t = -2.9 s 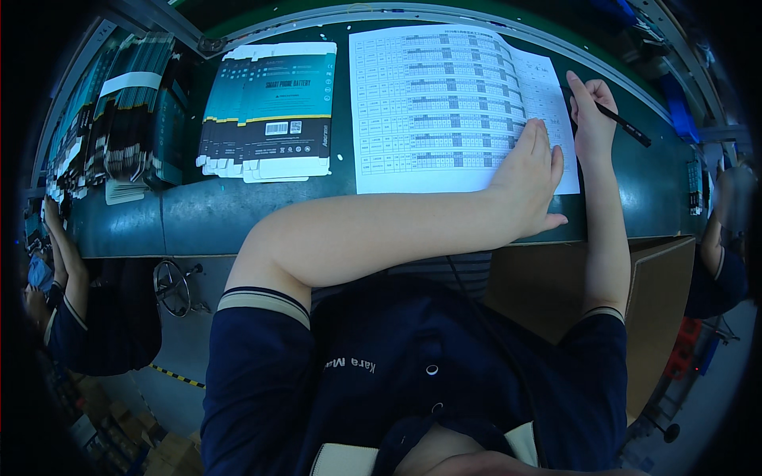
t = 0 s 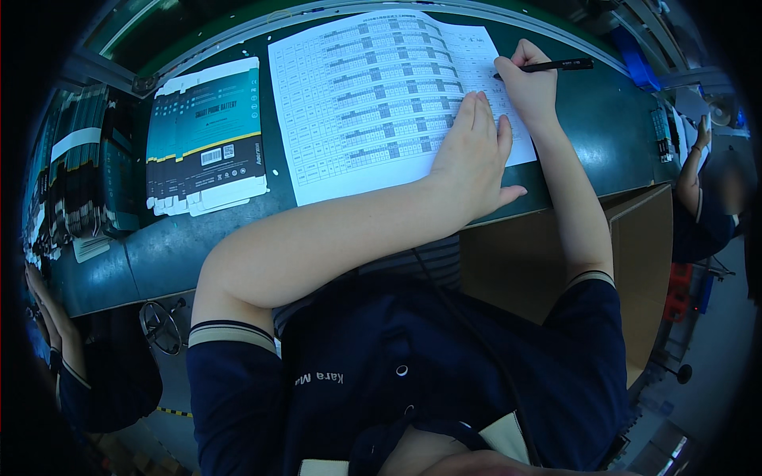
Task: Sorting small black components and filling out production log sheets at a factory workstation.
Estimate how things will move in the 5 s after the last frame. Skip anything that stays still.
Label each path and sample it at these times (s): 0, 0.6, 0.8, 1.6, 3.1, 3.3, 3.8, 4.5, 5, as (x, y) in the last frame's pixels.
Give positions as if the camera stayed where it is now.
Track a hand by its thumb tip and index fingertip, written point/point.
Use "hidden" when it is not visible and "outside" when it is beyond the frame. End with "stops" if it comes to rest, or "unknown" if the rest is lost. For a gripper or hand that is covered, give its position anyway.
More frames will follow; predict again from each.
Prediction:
black pen: (548, 67) (553, 67) (551, 66) (549, 65) (574, 39) (586, 48) (576, 43) (575, 44) (467, 11)
log sheet with shaded tables: (393, 101) (393, 101) (393, 101) (393, 101) (393, 101) (393, 101) (393, 101) (393, 101) (377, 99)
left hand: (517, 184)/(500, 118) (517, 184)/(499, 116) (516, 182)/(498, 116) (516, 183)/(499, 116) (301, 81)/(255, 60) (303, 92)/(262, 64) (293, 88)/(264, 67) (293, 89)/(261, 69) (290, 111)/(293, 83)
right hand: (497, 59)/(517, 72) (501, 58)/(519, 71) (499, 58)/(519, 72) (499, 58)/(519, 72) (566, 41)/(585, 25) (583, 42)/(605, 25) (568, 40)/(580, 20) (564, 42)/(578, 22) (469, 35)/(477, 7)

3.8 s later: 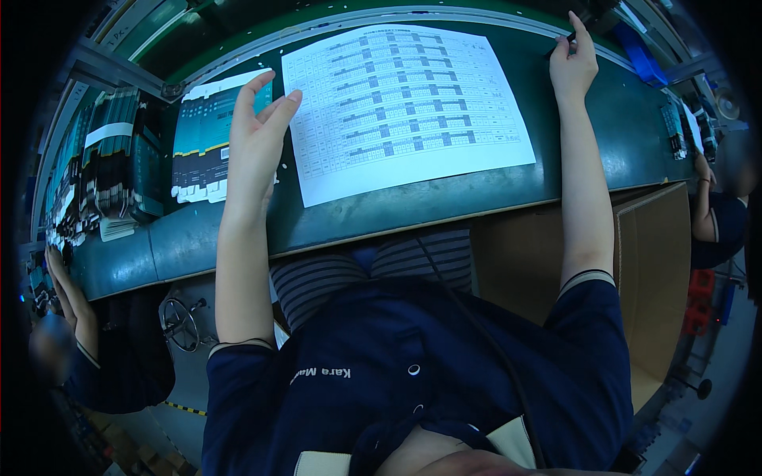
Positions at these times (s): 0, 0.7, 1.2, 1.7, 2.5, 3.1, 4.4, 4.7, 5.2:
black pen: (569, 38) (570, 40) (469, 16) (555, 26) (555, 8) (323, 11) (71, 295) (99, 315) (108, 314)
log sheet with shaded tables: (402, 101) (402, 101) (385, 104) (385, 75) (390, 47) (372, 25) hidden hidden (59, 351)
left hand: (299, 93)/(276, 77) (299, 94)/(274, 78) (298, 114)/(302, 90) (265, 101)/(270, 76) (250, 95)/(248, 68) (234, 95)/(239, 68) (49, 301)/(47, 282) (70, 310)/(73, 302) (91, 301)/(93, 301)
right hand: (562, 36)/(569, 14) (559, 39)/(569, 17) (457, 38)/(462, 11) (529, 31)/(530, 27) (555, 14)/(546, 4) (310, 96)/(289, 22) (308, 114)/(285, 83) (313, 119)/(290, 86) (309, 122)/(286, 87)

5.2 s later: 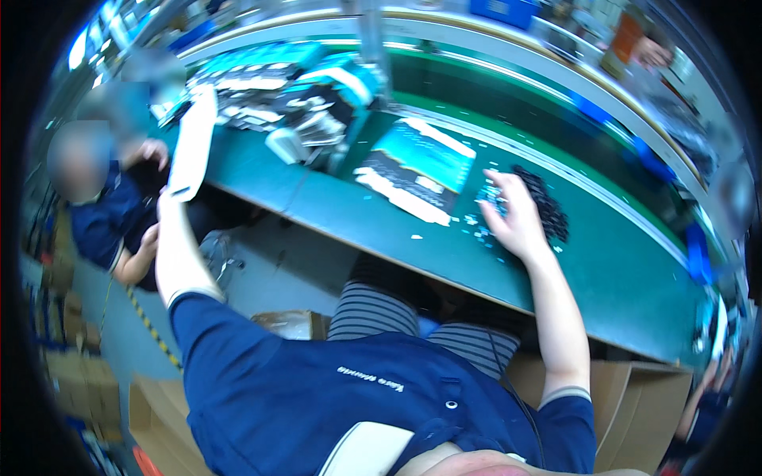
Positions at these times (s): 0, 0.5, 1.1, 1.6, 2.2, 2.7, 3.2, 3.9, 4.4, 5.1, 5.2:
black pen: (180, 190) (181, 189) (141, 177) hidden hidden hidden hidden hidden hidden hidden hidden
log sheet with shaded tables: (194, 140) (207, 141) (177, 111) stops
lined paper form: hidden hidden hidden hidden (647, 283) (647, 283) (647, 283) (647, 283) (647, 283) (633, 278) (632, 277)
lined paper form: hidden hidden hidden hidden (652, 241) (652, 241) (652, 241) (653, 266) (618, 237) stops
right hand: (487, 204)/(490, 174) (487, 202)/(490, 177) (508, 187)/(514, 174) (506, 177)/(518, 156) (513, 176)/(521, 165) (529, 167)/(529, 162) (531, 166)/(531, 162) (630, 226)/(632, 212) (628, 221)/(638, 230) (641, 232)/(653, 252) (645, 234)/(655, 246)

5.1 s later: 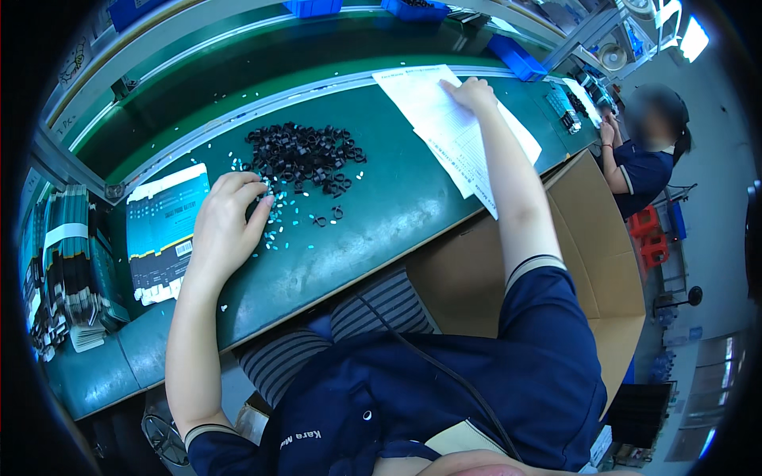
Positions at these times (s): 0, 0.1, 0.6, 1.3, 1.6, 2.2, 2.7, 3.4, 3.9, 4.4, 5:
lined paper form: (473, 152) (472, 153) (474, 148) (460, 125) (458, 123) (478, 73) (248, 98) (177, 202) (185, 205) (208, 252) (208, 252)
lined paper form: (419, 100) (422, 99) (416, 94) (416, 94) (416, 94) (416, 94) (416, 94) (451, 86) (454, 85) (217, 145) (192, 155)
left hand: (267, 200)/(262, 191) (265, 201)/(261, 191) (269, 202)/(264, 195) (273, 193)/(271, 186) (277, 190)/(274, 185) (278, 184)/(279, 179) (205, 138)/(255, 133) (157, 157)/(121, 143) (148, 189)/(133, 172) (169, 202)/(199, 125) (139, 157)/(147, 139)
right hand: (441, 80)/(468, 87) (448, 79)/(466, 82) (480, 127)/(468, 101) (466, 102)/(497, 98) (467, 101)/(497, 94) (519, 91)/(513, 85) (346, 16)/(311, 19) (425, 67)/(448, 57) (434, 72)/(445, 72) (236, 157)/(230, 106) (284, 83)/(277, 79)

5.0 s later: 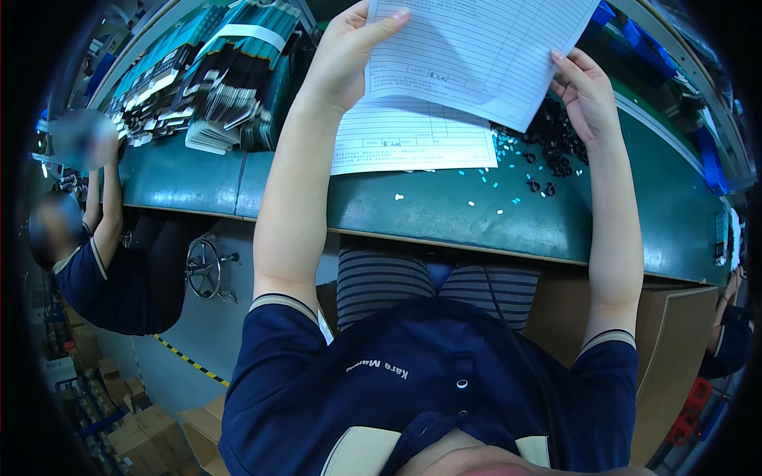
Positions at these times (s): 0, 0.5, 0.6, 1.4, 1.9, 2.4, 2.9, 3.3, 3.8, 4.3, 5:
lined paper form: (411, 138) (411, 138) (411, 138) (411, 138) (405, 91) (409, 51) (401, 51) (390, 53) (373, 51) (372, 51) (380, 53)
lined paper form: (470, 48) (481, 45) (483, 39) (497, 19) (648, 79) (591, 41) (563, 40) (546, 45) (522, 46) (519, 47) (540, 62)
left hand: (405, 13)/(414, 6) (402, 24)/(410, 22) (403, 25)/(412, 23) (384, 13)/(397, 14) (352, 49)/(328, 33) (330, 7)/outside (319, 6)/outside (313, 7)/outside (311, 7)/outside stops
right hand: (562, 51)/(550, 43) (551, 57)/(543, 55) (549, 57)/(541, 55) (553, 58)/(546, 58) (618, 67)/(604, 53) (599, 66)/(588, 58) (597, 67)/(587, 59) (595, 66)/(587, 63) (579, 67)/(572, 62) (577, 67)/(570, 63) (592, 92)/(589, 89)

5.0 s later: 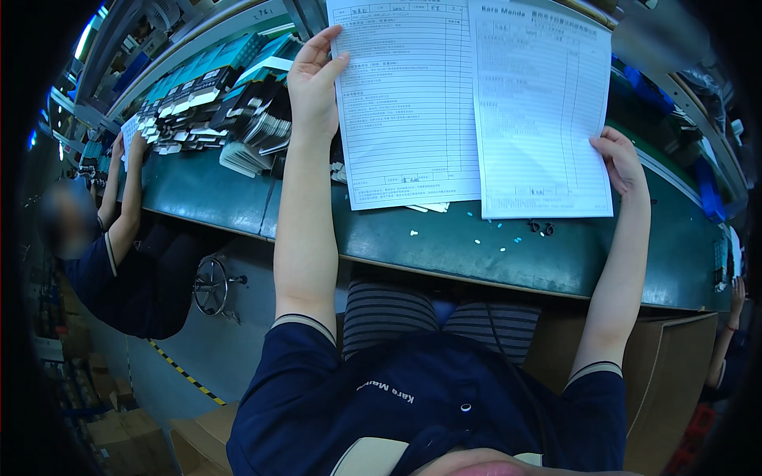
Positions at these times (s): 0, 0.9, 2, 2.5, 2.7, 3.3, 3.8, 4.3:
lined paper form: (405, 101) (415, 158) (407, 172) stops
lined paper form: (542, 113) (533, 179) (533, 179) (530, 185) (524, 180) (522, 178) (506, 184) (505, 179)
black pen: hidden hidden (662, 234) (628, 248) (578, 233) (534, 248) (530, 265) (520, 265)
left hand: (346, 54)/(339, 31) (395, 76)/(391, 53) (503, 311)/(531, 294) (498, 299)/(532, 286) (499, 301)/(533, 286) (497, 303)/(532, 286) (493, 302)/(519, 280) (493, 300)/(514, 279)
right hand: (590, 138)/(588, 134) (633, 223)/(635, 210) (679, 226)/(688, 212) (649, 225)/(643, 216) (606, 216)/(592, 202) (543, 242)/(539, 230) (517, 258)/(517, 241) (509, 261)/(508, 232)

